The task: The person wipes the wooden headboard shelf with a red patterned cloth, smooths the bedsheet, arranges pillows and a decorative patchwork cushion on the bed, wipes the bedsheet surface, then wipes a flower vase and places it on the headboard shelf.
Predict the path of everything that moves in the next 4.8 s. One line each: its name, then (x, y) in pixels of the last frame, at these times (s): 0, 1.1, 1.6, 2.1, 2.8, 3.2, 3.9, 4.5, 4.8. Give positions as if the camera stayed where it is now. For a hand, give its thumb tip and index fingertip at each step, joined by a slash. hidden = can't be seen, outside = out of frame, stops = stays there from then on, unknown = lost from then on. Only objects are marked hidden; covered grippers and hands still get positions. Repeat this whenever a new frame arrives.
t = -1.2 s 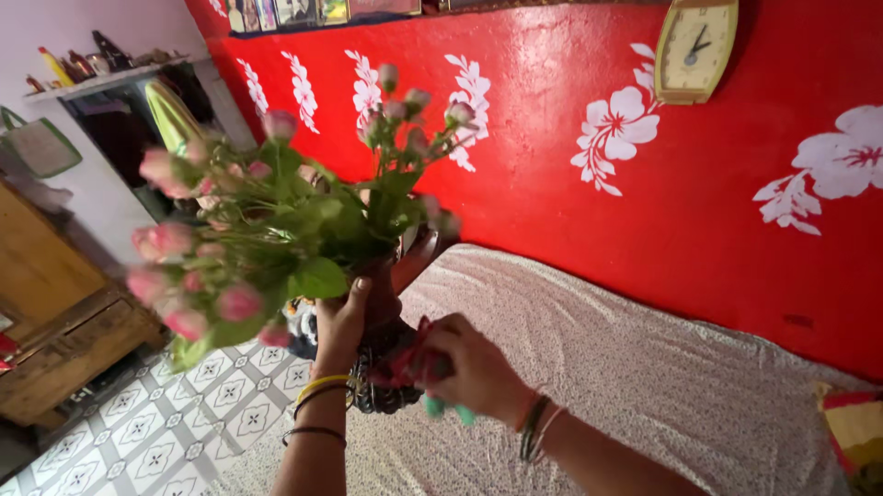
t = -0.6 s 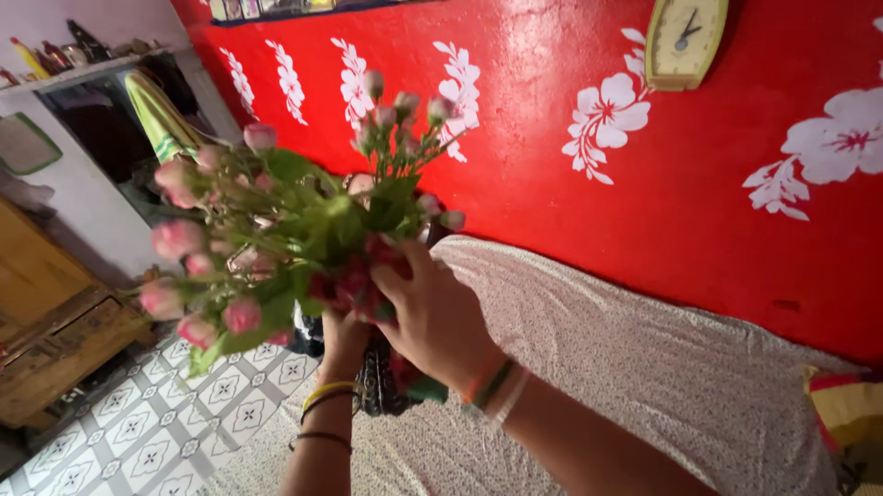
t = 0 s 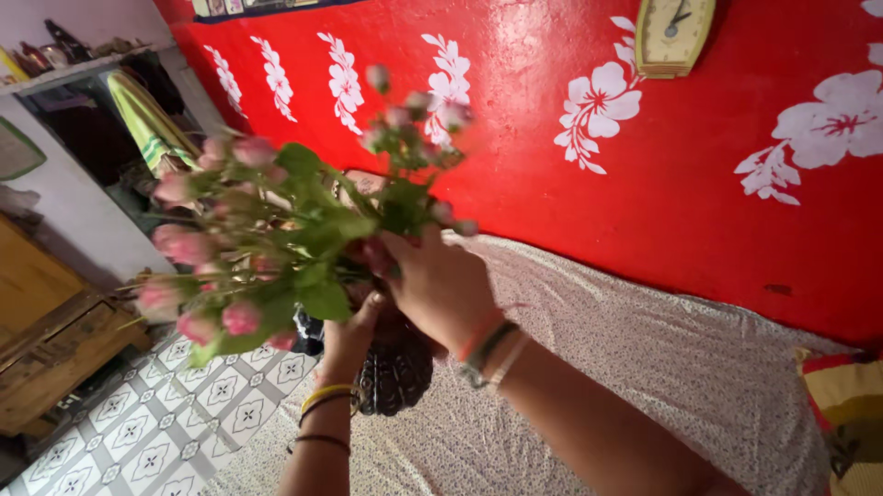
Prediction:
brown vase with pink artificial flowers: (345, 269) (339, 256) (339, 267) (346, 266) (327, 282) (314, 226) (315, 248) (325, 255) (318, 261)
red patterned cloth: (384, 269) (347, 276) (366, 250) (408, 265) (365, 267) (407, 261) (357, 271) (377, 267) (360, 266)
left hand: (381, 295)/(374, 295) (367, 281)/(353, 257) (317, 294)/(346, 267) (287, 288)/(342, 258) (368, 294)/(349, 273) (368, 272)/(365, 249) (345, 268)/(328, 246) (365, 280)/(361, 265) (369, 288)/(355, 256)
right hand: (385, 269)/(385, 241) (358, 310)/(329, 276) (390, 304)/(358, 246) (403, 271)/(394, 229) (383, 274)/(343, 233) (336, 310)/(290, 271) (361, 303)/(343, 276) (391, 275)/(357, 235) (362, 287)/(327, 251)

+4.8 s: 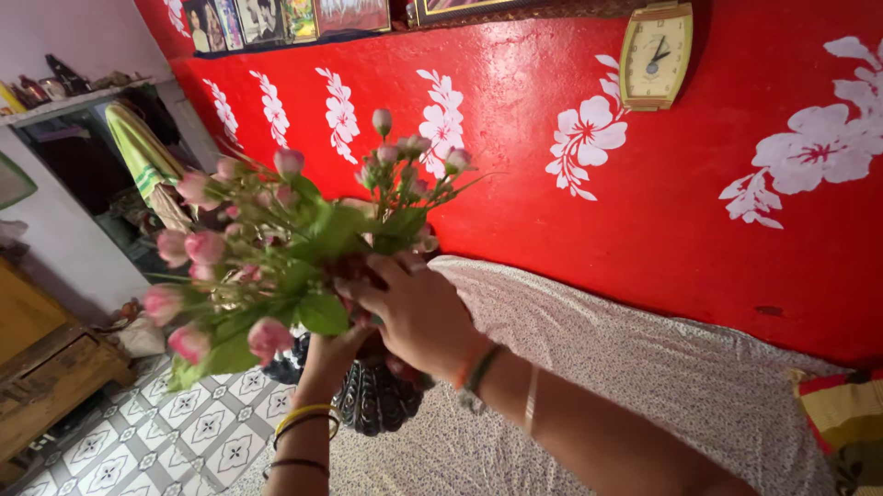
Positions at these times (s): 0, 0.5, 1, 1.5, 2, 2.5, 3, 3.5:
brown vase with pink artificial flowers: (324, 292) (344, 302) (490, 243) (681, 189) (871, 161) outside outside outside
red patterned cloth: (370, 296) (398, 303) (510, 317) (732, 301) outside outside outside outside
left hand: (374, 318)/(359, 286) (347, 323)/(348, 304) (464, 251)/(485, 229) (696, 202)/(691, 181) (831, 171)/(856, 169) (862, 135)/(855, 111) outside unknown
right hand: (371, 317)/(338, 282) (404, 334)/(395, 298) (521, 366)/(507, 322) (666, 330)/(682, 280) outside outside outside unknown

